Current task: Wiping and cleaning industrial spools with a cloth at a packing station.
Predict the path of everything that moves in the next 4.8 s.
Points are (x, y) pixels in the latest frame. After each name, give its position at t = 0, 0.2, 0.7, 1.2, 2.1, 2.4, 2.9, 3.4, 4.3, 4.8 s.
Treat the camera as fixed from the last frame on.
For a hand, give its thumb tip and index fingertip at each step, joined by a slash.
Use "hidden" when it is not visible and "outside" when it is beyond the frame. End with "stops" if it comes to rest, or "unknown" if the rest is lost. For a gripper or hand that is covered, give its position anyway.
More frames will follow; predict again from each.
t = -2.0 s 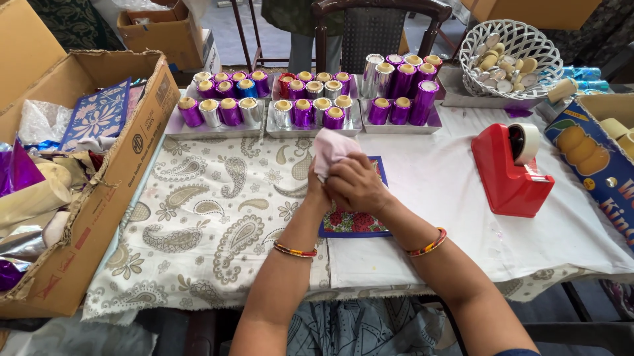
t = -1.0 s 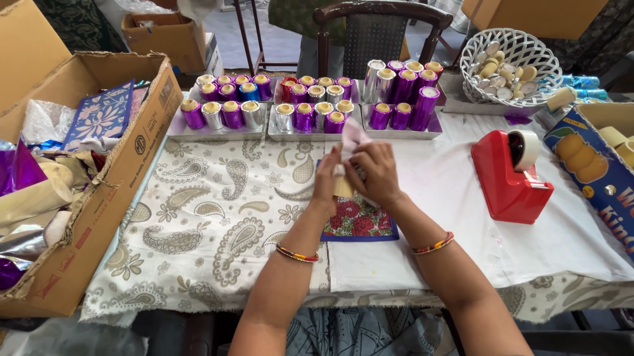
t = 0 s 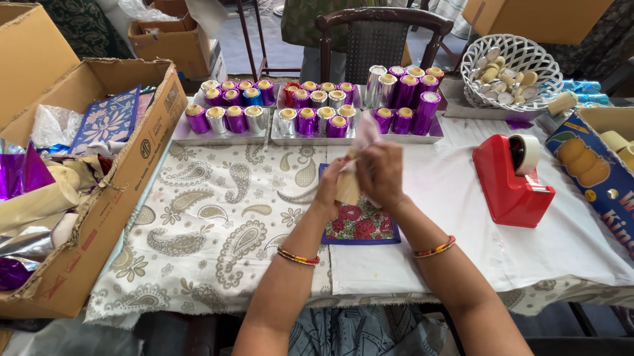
pale pink cloth: (368, 134) (378, 130) (363, 138) (353, 144) (365, 133) (342, 148) (335, 152) (352, 143) (353, 143) (337, 156)
bare cream spool: (348, 183) (354, 179) (350, 185) (340, 189) (345, 179) (334, 187) (337, 184) (340, 179) (340, 187) (343, 186)
left hand: (345, 159)/(355, 159) (344, 157)/(352, 157) (347, 162)/(350, 157) (334, 158)/(343, 157) (340, 156)/(343, 152) (326, 158)/(338, 153) (319, 153)/(323, 148) (332, 154)/(336, 149) (336, 161)/(347, 159) (323, 157)/(338, 151)
right hand: (354, 163)/(359, 157) (367, 153)/(373, 146) (353, 161)/(359, 152) (339, 176)/(342, 169) (352, 160)/(357, 152) (333, 184)/(335, 173) (329, 183)/(332, 174) (346, 165)/(350, 160) (340, 176)/(344, 170) (330, 189)/(332, 181)

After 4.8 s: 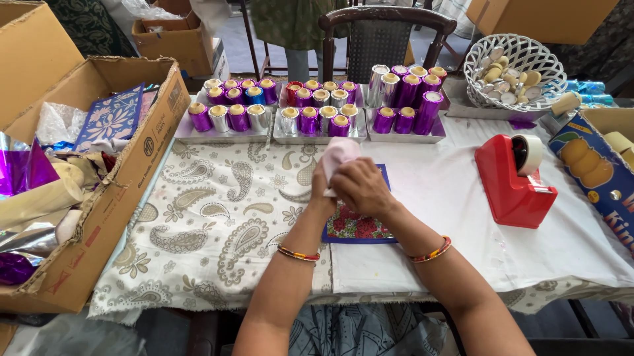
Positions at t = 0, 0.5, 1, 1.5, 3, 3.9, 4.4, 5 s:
pale pink cloth: (340, 154) (340, 154) (370, 133) (375, 131) (345, 148) (347, 145) (341, 149) (337, 155)
left hand: (326, 155)/(341, 150) (325, 156)/(336, 150) (340, 159)/(352, 155) (346, 159)/(354, 155) (333, 152)/(347, 151) (329, 155)/(341, 150) (325, 154)/(332, 149) (321, 156)/(332, 149)
right hand: (333, 187)/(335, 179) (333, 185)/(338, 179) (360, 157)/(365, 154) (359, 158)/(367, 154) (340, 178)/(345, 172) (336, 181)/(340, 174) (331, 183)/(335, 175) (329, 190)/(330, 184)

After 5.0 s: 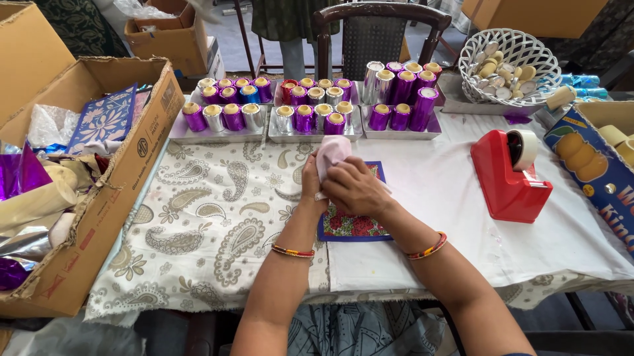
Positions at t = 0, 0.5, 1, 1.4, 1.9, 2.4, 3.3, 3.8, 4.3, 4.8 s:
pale pink cloth: (333, 153) (339, 145) (371, 125) (364, 131) (375, 187) (377, 189) (381, 198) stops
bare cream spool: hidden hidden (345, 176) (344, 179) (350, 171) (358, 169) (354, 170) (355, 177) (354, 168) (350, 178)
left hand: (317, 154)/(329, 148) (322, 152)/(333, 150) (339, 155)/(349, 155) (345, 158)/(351, 154) (362, 175)/(349, 158) (370, 180)/(355, 157) (365, 174)/(350, 157) (364, 176)/(361, 165) (364, 176)/(353, 154) (346, 160)/(350, 162)
right hand: (326, 189)/(327, 183) (333, 178)/(335, 172) (358, 150)/(361, 143) (348, 157)/(351, 153) (362, 149)/(361, 151) (365, 144)/(363, 148) (363, 146)/(361, 148) (366, 149)/(363, 152) (366, 144)/(364, 151) (363, 152)/(359, 153)

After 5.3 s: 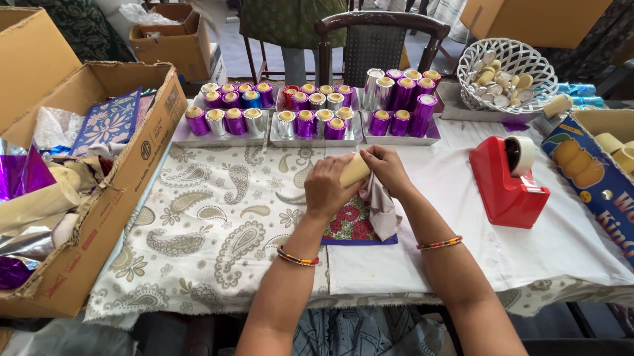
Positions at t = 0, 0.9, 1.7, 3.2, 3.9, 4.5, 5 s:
left hand: (363, 180)/(350, 155) (350, 170)/(358, 165) (364, 178)/(350, 156) (362, 180)/(355, 161) (359, 175)/(346, 156) (359, 175)/(353, 158) (365, 175)/(349, 151)
right hand: (362, 151)/(361, 158) (372, 161)/(368, 161) (358, 156)/(358, 154) (367, 163)/(365, 161) (360, 157)/(361, 156) (368, 166)/(367, 162) (365, 150)/(361, 154)

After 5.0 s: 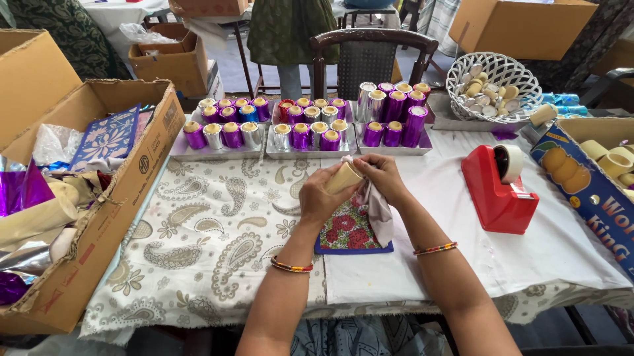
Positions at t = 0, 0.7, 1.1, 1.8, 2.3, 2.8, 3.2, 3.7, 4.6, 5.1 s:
pale pink cloth: (377, 209) (375, 210) (380, 207) (381, 209) (374, 209) (373, 208) (376, 209) (376, 211) (362, 148) (365, 148)
bare cream spool: (343, 179) (348, 184) (340, 183) (348, 186) (343, 178) (332, 172) (353, 187) (352, 189) (343, 197) (346, 196)
left hand: (356, 186)/(341, 162) (358, 193)/(345, 170) (357, 190)/(342, 170) (360, 196)/(344, 171) (356, 184)/(338, 166) (346, 175)/(326, 158) (364, 198)/(354, 171) (361, 201)/(354, 175) (344, 175)/(349, 168) (345, 173)/(353, 168)
right hand: (357, 161)/(353, 165) (354, 164)/(352, 165) (358, 182)/(359, 178) (356, 168)/(356, 168) (362, 160)/(359, 158) (354, 163)/(353, 168) (358, 161)/(358, 163) (355, 163)/(355, 164) (347, 171)/(354, 168) (346, 172)/(356, 171)

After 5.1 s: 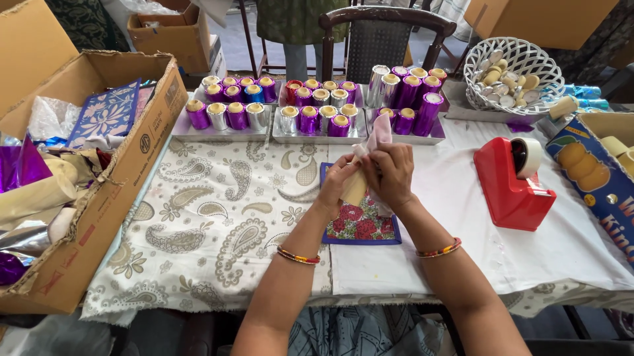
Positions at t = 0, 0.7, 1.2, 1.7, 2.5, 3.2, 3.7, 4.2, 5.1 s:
pale pink cloth: (379, 135) (363, 146) (363, 146) (350, 151) (352, 147) (341, 156) (358, 146) (348, 154) (344, 154)
bare cream spool: (355, 184) (346, 186) (344, 186) (337, 188) (341, 187) (332, 189) (341, 186) (337, 189) (334, 189)
left hand: (355, 161)/(363, 156) (342, 159)/(351, 153) (342, 159)/(347, 155) (333, 159)/(342, 155) (338, 160)/(345, 153) (329, 160)/(335, 156) (339, 162)/(344, 158) (337, 160)/(340, 156) (335, 157)/(339, 152)
right hand: (358, 160)/(368, 159) (346, 174)/(353, 171) (344, 173)/(352, 169) (337, 179)/(343, 171) (337, 175)/(344, 169) (330, 183)/(337, 177) (341, 171)/(347, 166) (336, 178)/(343, 172) (331, 183)/(337, 176)

